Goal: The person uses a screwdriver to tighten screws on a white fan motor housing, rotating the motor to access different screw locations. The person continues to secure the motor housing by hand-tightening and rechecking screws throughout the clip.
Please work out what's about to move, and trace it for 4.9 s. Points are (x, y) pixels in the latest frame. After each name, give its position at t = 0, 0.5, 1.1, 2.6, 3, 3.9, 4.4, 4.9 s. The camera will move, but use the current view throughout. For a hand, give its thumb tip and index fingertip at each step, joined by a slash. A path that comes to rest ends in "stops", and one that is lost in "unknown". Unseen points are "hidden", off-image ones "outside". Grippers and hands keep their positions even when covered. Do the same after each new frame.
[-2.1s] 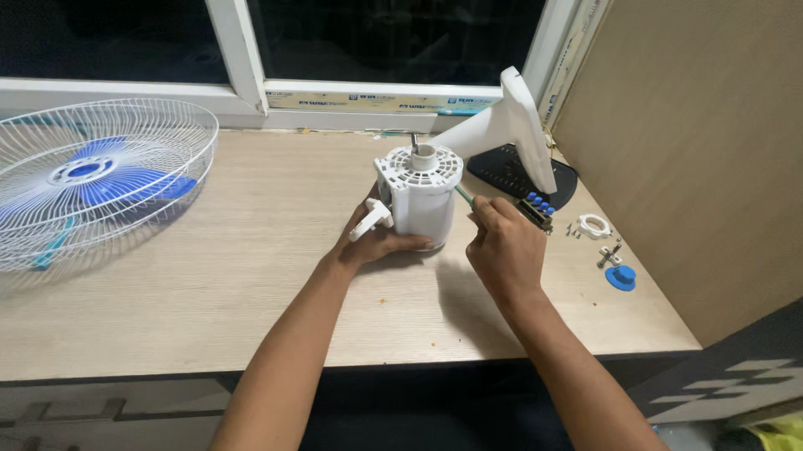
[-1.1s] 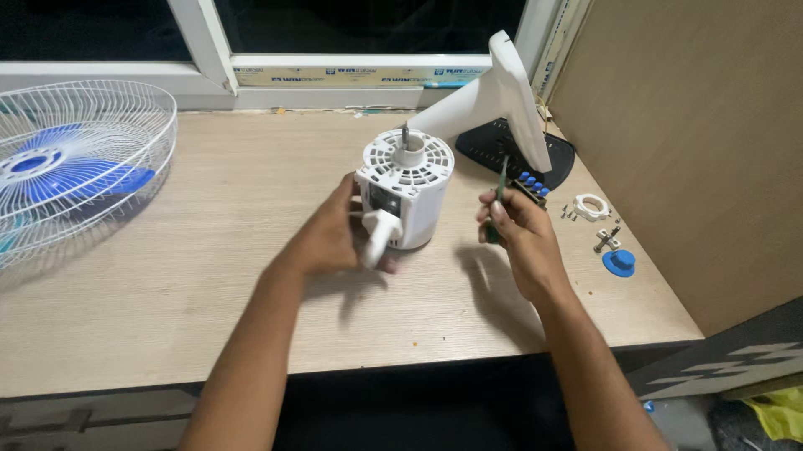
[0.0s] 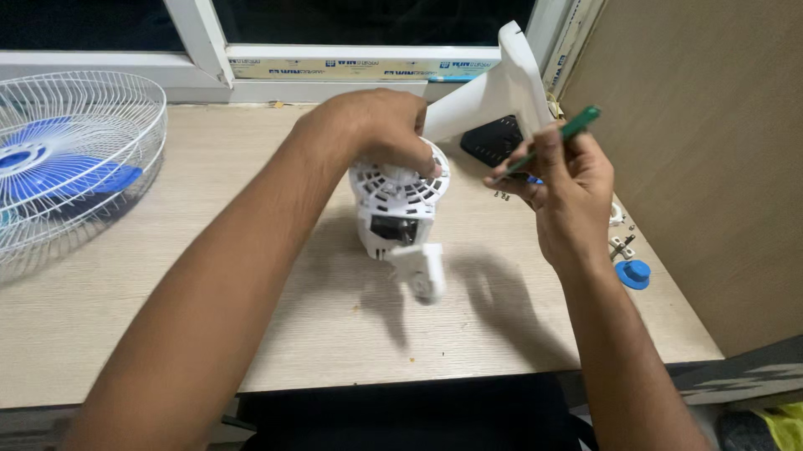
white fan motor housing: (398, 204) (411, 217) (400, 230) (407, 231) (404, 233) (390, 237) stops
green-handled screwdriver: (547, 142) (512, 164) (520, 206) (476, 247) (515, 214) (496, 208) (487, 219) (487, 222)
left hand: (424, 177)/(415, 141) (433, 206)/(413, 151) (439, 225)/(385, 174) (435, 227)/(385, 183) (430, 226)/(381, 185) (420, 225)/(370, 184) stops
right hand: (549, 128)/(532, 140) (495, 155)/(502, 159) (527, 191)/(525, 193) (457, 232)/(477, 233) (505, 203)/(509, 205) (505, 197)/(499, 197) (500, 208)/(485, 217) (499, 209)/(485, 217)

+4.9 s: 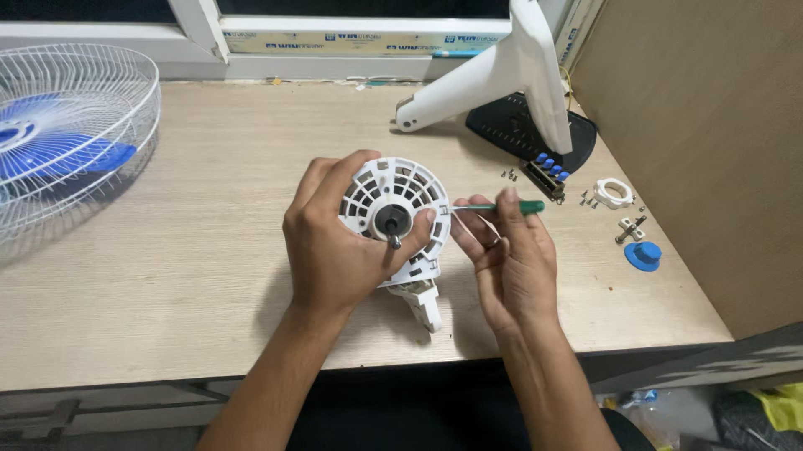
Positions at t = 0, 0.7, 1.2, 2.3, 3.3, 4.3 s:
white fan motor housing: (394, 220) (393, 222) (397, 221) (398, 202) (408, 198) (414, 197)
green-handled screwdriver: (498, 208) (502, 210) (508, 213) (523, 200) (515, 237) (531, 217)
left hand: (428, 214)/(378, 162) (432, 219)/(381, 164) (426, 216)/(384, 164) (418, 188)/(395, 139) (481, 313)/(416, 280) (424, 267)/(395, 186)
right hand: (511, 194)/(495, 202) (513, 198)/(500, 203) (487, 203)/(493, 199) (516, 185)/(522, 194) (497, 237)/(513, 227) (503, 215)/(502, 201)

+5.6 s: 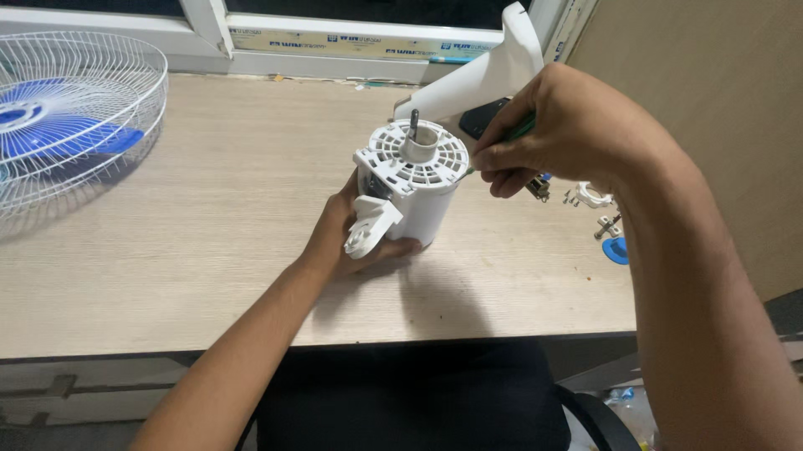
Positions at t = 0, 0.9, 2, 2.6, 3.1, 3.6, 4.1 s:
green-handled screwdriver: (513, 133) (499, 215) (490, 219) (512, 181) (506, 175) (498, 145) (491, 142)
left hand: (419, 251)/(393, 173) (421, 250)/(392, 170) (417, 252)/(391, 170) (417, 250)/(389, 164) (416, 247)/(389, 165) (413, 247)/(387, 164) (413, 252)/(381, 155)
right hand: (481, 159)/(488, 148) (476, 204)/(482, 190) (471, 206)/(474, 195) (483, 190)/(483, 178) (480, 182)/(481, 172) (485, 169)/(486, 154) (481, 165)/(484, 148)

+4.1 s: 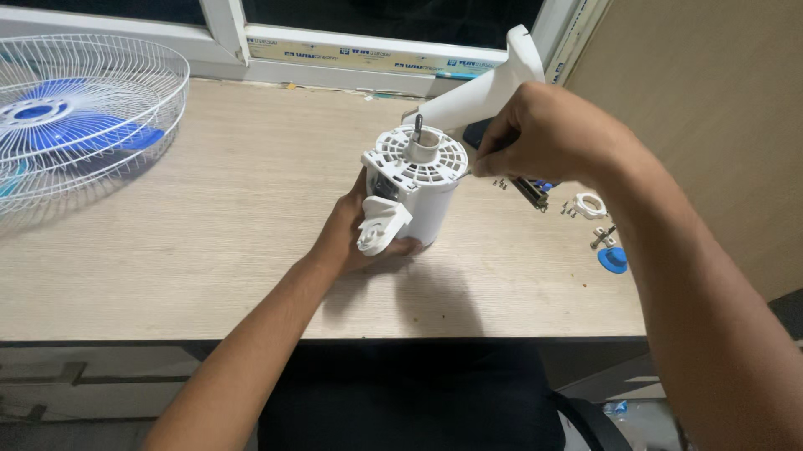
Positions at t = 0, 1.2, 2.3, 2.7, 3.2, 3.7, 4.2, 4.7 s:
green-handled screwdriver: (493, 150) (466, 154) (464, 166) (460, 162) (457, 160) (509, 185) (459, 215) (443, 203)
left hand: (417, 252)/(389, 161) (417, 229)/(383, 150) (417, 251)/(379, 157) (395, 208)/(376, 155) (363, 168)/(376, 157) (417, 234)/(388, 152) (425, 243)/(393, 157) (421, 234)/(401, 169)
right hand: (484, 171)/(487, 156) (474, 157)/(483, 143) (479, 165)/(478, 153) (464, 155)/(465, 145) (452, 153)/(454, 144) (485, 193)/(495, 190) (448, 219)/(448, 221) (438, 211)/(443, 205)

